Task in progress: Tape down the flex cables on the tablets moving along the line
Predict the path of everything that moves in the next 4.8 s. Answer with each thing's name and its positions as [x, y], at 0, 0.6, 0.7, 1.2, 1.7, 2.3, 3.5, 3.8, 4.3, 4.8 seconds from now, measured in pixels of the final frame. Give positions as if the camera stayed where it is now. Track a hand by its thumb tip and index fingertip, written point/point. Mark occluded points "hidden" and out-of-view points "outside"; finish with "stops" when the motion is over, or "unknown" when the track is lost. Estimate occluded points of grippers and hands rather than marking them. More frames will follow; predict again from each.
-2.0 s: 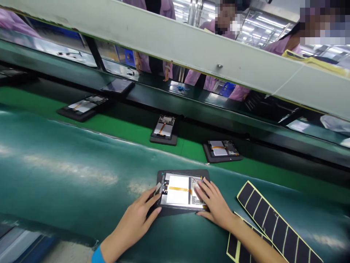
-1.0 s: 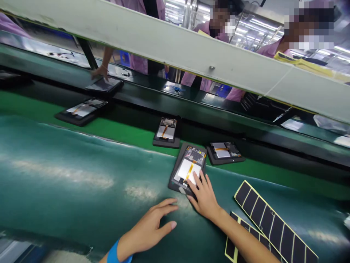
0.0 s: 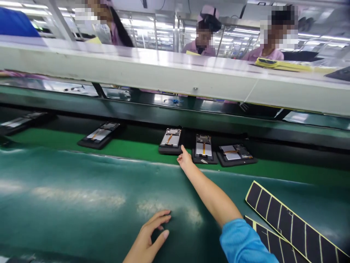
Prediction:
open tablet with orange flex cable: [171, 138] [175, 151] [176, 152] [176, 159] [178, 157] [185, 186] [185, 201] stops
black foam pad: [171, 144] [186, 162] [187, 166] [184, 183] [183, 187] [185, 189] [185, 202] stops
left hand: [166, 230]/[172, 219] [156, 203]/[157, 194] [157, 199]/[157, 190] [156, 204]/[156, 196] [162, 215]/[164, 203] [163, 215]/[163, 199] [161, 196]/[163, 199] [161, 207]/[168, 197] [162, 211]/[168, 199] [161, 213]/[168, 198]
right hand: [180, 146]/[180, 147] [182, 176]/[187, 184] [182, 183]/[188, 191] [170, 227]/[166, 222] [188, 147]/[189, 147] [204, 178]/[206, 171] [172, 208]/[169, 198] [172, 209]/[169, 198] [172, 209]/[168, 199] [171, 211]/[168, 199]

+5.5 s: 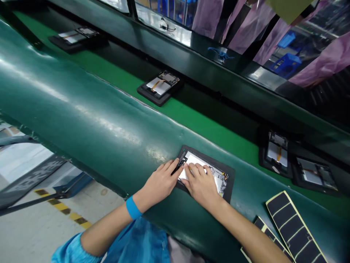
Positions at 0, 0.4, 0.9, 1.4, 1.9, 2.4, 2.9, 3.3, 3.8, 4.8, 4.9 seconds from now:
left hand: [176, 176]/[186, 166] [177, 177]/[183, 167] [177, 177]/[183, 167] [178, 177]/[184, 167] [177, 177]/[185, 166] [143, 155]/[161, 138] [124, 155]/[143, 134] [40, 203]/[96, 186] outside [35, 247]/[34, 235] [41, 238]/[40, 228]
right hand: [182, 179]/[183, 166] [185, 180]/[184, 167] [186, 179]/[184, 167] [185, 161]/[186, 162] [185, 161]/[187, 163] [181, 162]/[180, 166] [162, 168]/[153, 169] [149, 205]/[142, 204] [142, 223]/[139, 220] [143, 211]/[142, 208] [142, 210]/[144, 210]

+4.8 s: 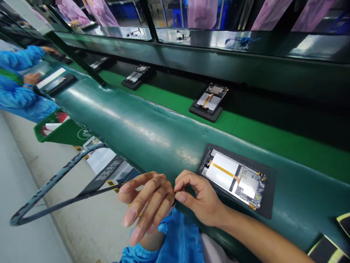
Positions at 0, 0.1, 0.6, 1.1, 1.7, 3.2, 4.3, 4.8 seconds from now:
open tablet with orange flex cable: [234, 179] [234, 179] [234, 179] [226, 178] [226, 178] [273, 166] outside outside
black foam pad: [236, 180] [236, 180] [236, 180] [236, 180] [231, 180] [273, 168] outside outside
open tablet on black foam pad: [211, 100] [211, 100] [211, 100] [211, 100] [211, 100] [211, 100] hidden [340, 190]
left hand: [116, 206]/[115, 196] [117, 201]/[117, 193] [118, 198]/[117, 194] [181, 177]/[188, 167] [204, 177]/[208, 167] [210, 173]/[212, 158] unknown
right hand: [176, 196]/[175, 195] [175, 195]/[176, 197] [183, 181]/[184, 189] [212, 160]/[215, 164] [212, 159]/[213, 161] [261, 180]/[254, 166] unknown

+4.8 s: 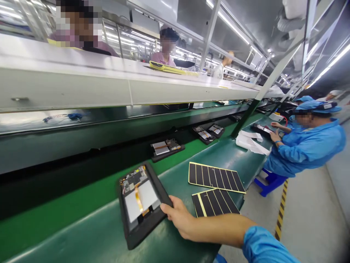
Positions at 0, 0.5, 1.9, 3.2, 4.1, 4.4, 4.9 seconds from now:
open tablet on black foam pad: [141, 202] [122, 247] [132, 248] stops
right hand: [159, 206]/[161, 202] outside outside outside outside outside outside

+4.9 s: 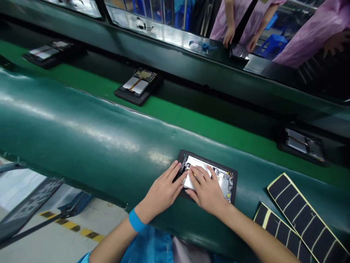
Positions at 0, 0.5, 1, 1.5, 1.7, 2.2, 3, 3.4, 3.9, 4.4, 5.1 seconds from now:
black tape strip: hidden hidden hidden hidden hidden [161, 176] [162, 178] [160, 177] [160, 174] [154, 176] hidden
left hand: [181, 184]/[188, 172] [183, 185]/[188, 173] [182, 186]/[188, 173] [182, 185]/[190, 173] [178, 183]/[186, 169] [143, 164]/[157, 151] [138, 169]/[157, 152] [136, 168]/[154, 151] unknown
right hand: [185, 189]/[187, 172] [185, 192]/[185, 174] [188, 189]/[186, 171] [191, 185]/[186, 171] [197, 182]/[191, 170] [180, 184]/[175, 178] [173, 183]/[174, 188] [178, 182]/[179, 186] [165, 188]/[175, 183] [185, 181]/[187, 184] [186, 168]/[187, 171]

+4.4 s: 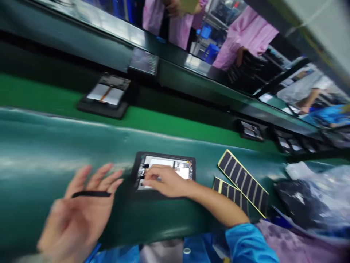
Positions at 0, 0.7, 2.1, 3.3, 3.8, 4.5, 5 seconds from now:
open tablet on black foam pad: [165, 173] [159, 181] [173, 145] [216, 114] stops
open tablet on black foam pad: [107, 95] [107, 95] [107, 95] [141, 99] [189, 161] [164, 169] [169, 177]
left hand: [51, 198]/[84, 171] [136, 198]/[141, 181] [131, 182]/[132, 161] unknown
right hand: [140, 185]/[145, 187] [144, 171]/[145, 173] [172, 159]/[168, 147] [156, 108]/[154, 109] [202, 174]/[196, 165] [183, 163]/[184, 149] [192, 180]/[201, 164]

